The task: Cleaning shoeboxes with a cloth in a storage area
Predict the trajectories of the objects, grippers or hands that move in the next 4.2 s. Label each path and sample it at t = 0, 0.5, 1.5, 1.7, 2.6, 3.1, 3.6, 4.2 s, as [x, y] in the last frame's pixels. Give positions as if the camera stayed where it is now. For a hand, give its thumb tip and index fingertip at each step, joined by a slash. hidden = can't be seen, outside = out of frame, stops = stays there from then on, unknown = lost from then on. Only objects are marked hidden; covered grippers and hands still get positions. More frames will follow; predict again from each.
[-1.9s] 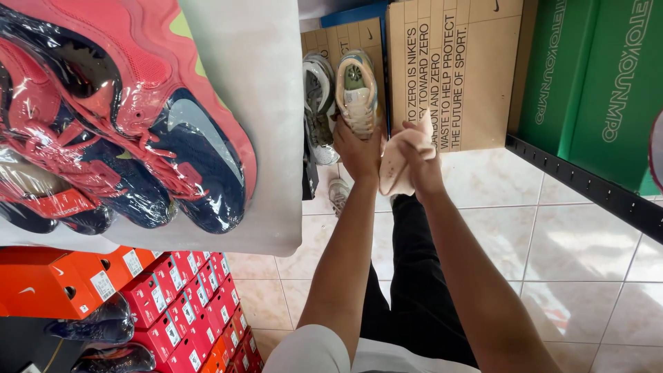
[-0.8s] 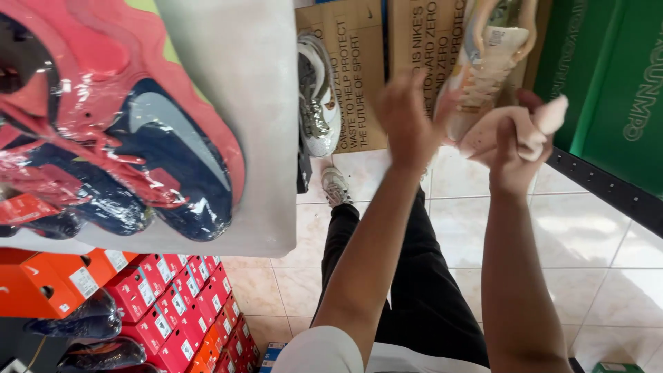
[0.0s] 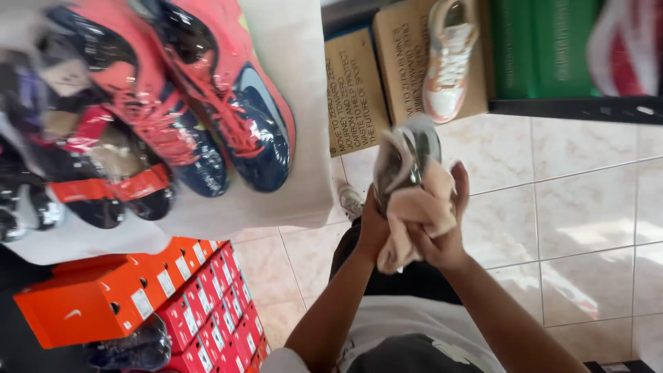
peach cleaning cloth: [416, 218] outside outside outside outside outside outside outside
white and olive green sneaker: [406, 166] [452, 316] outside outside outside outside outside outside
left hand: [411, 202]/[383, 171] outside/[431, 300] outside outside outside outside outside outside
right hand: [400, 223]/[460, 169] outside outside outside unknown

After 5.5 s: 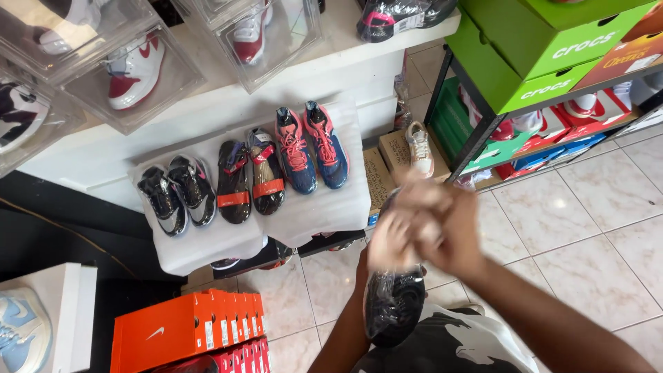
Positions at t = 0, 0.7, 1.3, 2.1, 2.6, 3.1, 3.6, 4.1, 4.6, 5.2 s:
peach cleaning cloth: [406, 223] [414, 229] [446, 258] [529, 223] [515, 245] [543, 198] [497, 240] [439, 243] [434, 212] [424, 157]
white and olive green sneaker: [395, 285] [397, 274] [412, 227] [495, 209] [481, 194] [498, 227] [438, 225] [413, 230] [404, 204] [404, 146]
left hand: [376, 259]/[391, 240] [384, 256]/[399, 215] [397, 243]/[378, 192] [520, 240]/[447, 189] [537, 219]/[465, 197] [462, 238]/[467, 213] [434, 237]/[429, 223] [394, 226]/[385, 216] [410, 210]/[389, 206] [405, 144]/[394, 146]
right hand: [413, 236]/[395, 210] [420, 252]/[417, 225] [439, 258]/[442, 238] [519, 224]/[510, 219] [504, 232]/[507, 238] [535, 234]/[521, 210] [498, 277]/[478, 212] [435, 269]/[430, 222] [431, 217]/[432, 213] [421, 162]/[423, 155]

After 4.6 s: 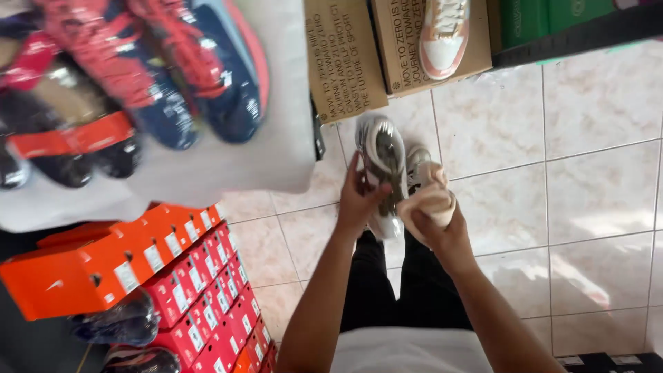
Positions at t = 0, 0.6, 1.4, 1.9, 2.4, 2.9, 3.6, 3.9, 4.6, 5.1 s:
peach cleaning cloth: [428, 202] [448, 56] [405, 159] [381, 139] [367, 125] [362, 147] [352, 161] [360, 186] [371, 191] [417, 182]
white and olive green sneaker: [381, 171] [414, 9] [396, 80] stops
brown Nike shoebox: [344, 57] [344, 57] [344, 57] [344, 57] [344, 57] [339, 96] [359, 174] [368, 219] [372, 214] [383, 221]
blue Adidas shoebox: [378, 99] [378, 99] [378, 99] [378, 99] [378, 99] [355, 117] [409, 136] [403, 159] [403, 170] [403, 170]
stack of blue Adidas shoeboxes: hidden hidden hidden hidden [347, 95] [360, 113] hidden hidden hidden hidden
left hand: [388, 189]/[359, 153] [416, 5]/outside [360, 169]/[357, 165] [363, 136]/[360, 124] [364, 113]/[361, 96] [373, 134]/[369, 117] [382, 186]/[377, 174] [397, 224]/[390, 218] [345, 203]/[331, 186] [362, 211]/[343, 187]
right hand: [419, 219]/[425, 199] [439, 72]/[448, 50] [396, 165]/[407, 160] [375, 150]/[382, 131] [369, 136]/[368, 112] [363, 161]/[368, 144] [352, 174]/[352, 155] [359, 198]/[359, 180] [373, 199]/[375, 186] [409, 192]/[411, 183]

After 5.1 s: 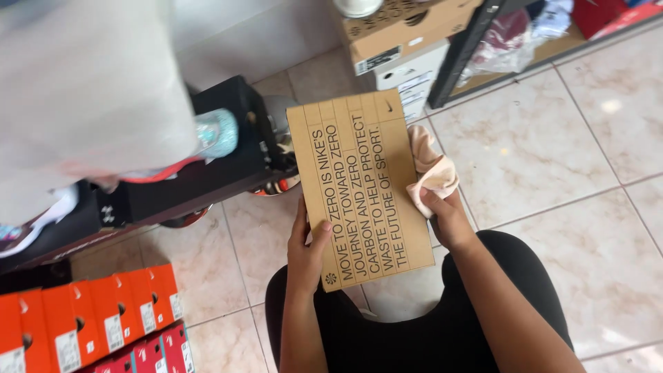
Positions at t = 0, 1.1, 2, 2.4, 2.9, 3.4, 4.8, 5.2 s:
peach cleaning cloth: [431, 171] [609, 245] [465, 202] [465, 208] [472, 206] [528, 233] [532, 216] [569, 187]
brown Nike shoebox: [359, 189] [606, 188] [548, 170] [552, 170] [556, 165] [592, 159] [569, 190] [577, 186]
left hand: [338, 218]/[308, 192] [508, 204]/[497, 192] [467, 180]/[459, 161] [471, 181]/[464, 163] [485, 174]/[479, 154] [519, 192]/[506, 165] [494, 211]/[490, 199] [515, 215]/[494, 195]
right hand: [421, 189]/[421, 178] [590, 241]/[596, 241] [461, 222]/[474, 194] [463, 229]/[462, 200] [469, 228]/[474, 197] [529, 244]/[530, 230] [499, 235]/[511, 211] [563, 189]/[577, 180]

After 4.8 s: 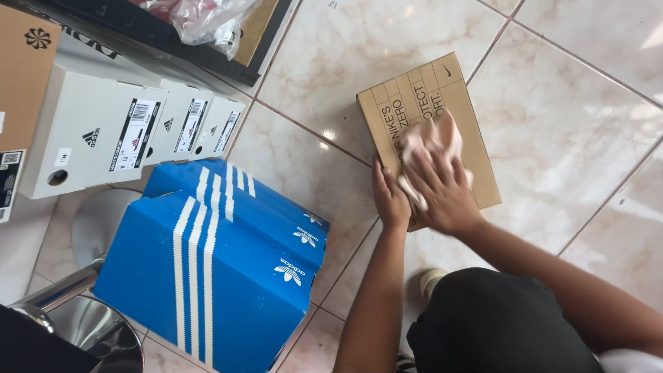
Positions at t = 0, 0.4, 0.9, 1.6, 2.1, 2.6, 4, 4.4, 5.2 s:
peach cleaning cloth: [430, 155] [449, 83] [494, 191] [505, 138] [547, 144] [449, 197] [467, 173] [399, 99] [455, 167]
brown Nike shoebox: [429, 140] [426, 141] [423, 140] [425, 144] [449, 135] [434, 127] [427, 131] [431, 139] [433, 139]
left hand: [390, 173]/[379, 158] [411, 168]/[378, 154] [403, 165]/[373, 156] [401, 137]/[372, 109] [400, 172]/[373, 138] [399, 138]/[379, 133] [408, 176]/[381, 158] [396, 184]/[384, 166] [399, 181]/[387, 160]
right hand: [412, 201]/[405, 165] [444, 93]/[454, 66] [481, 190]/[487, 189] [495, 125]/[488, 121] [534, 134]/[529, 131] [427, 196]/[453, 181] [448, 218]/[463, 168] [383, 131]/[382, 88] [442, 226]/[432, 186]

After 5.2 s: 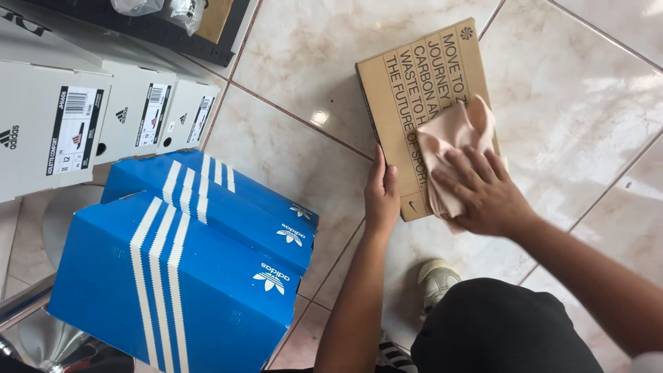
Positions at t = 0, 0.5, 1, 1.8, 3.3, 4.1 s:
peach cleaning cloth: [454, 150] [487, 134] [581, 204] [183, 275] [455, 169] [356, 108]
brown Nike shoebox: [430, 119] [440, 127] [575, 163] [553, 154] stops
blue Adidas shoebox: [171, 285] [171, 285] [171, 285] [168, 317] [410, 153] [374, 155]
left hand: [393, 168]/[379, 144] [400, 166]/[390, 142] [497, 164]/[509, 135] outside/[114, 354] [361, 165]/[345, 134] [297, 182]/[279, 155]
right hand: [439, 216]/[429, 173] [449, 183]/[462, 144] [569, 202]/[605, 185] [165, 297]/[171, 239] [443, 193]/[436, 169] [344, 158]/[341, 111]

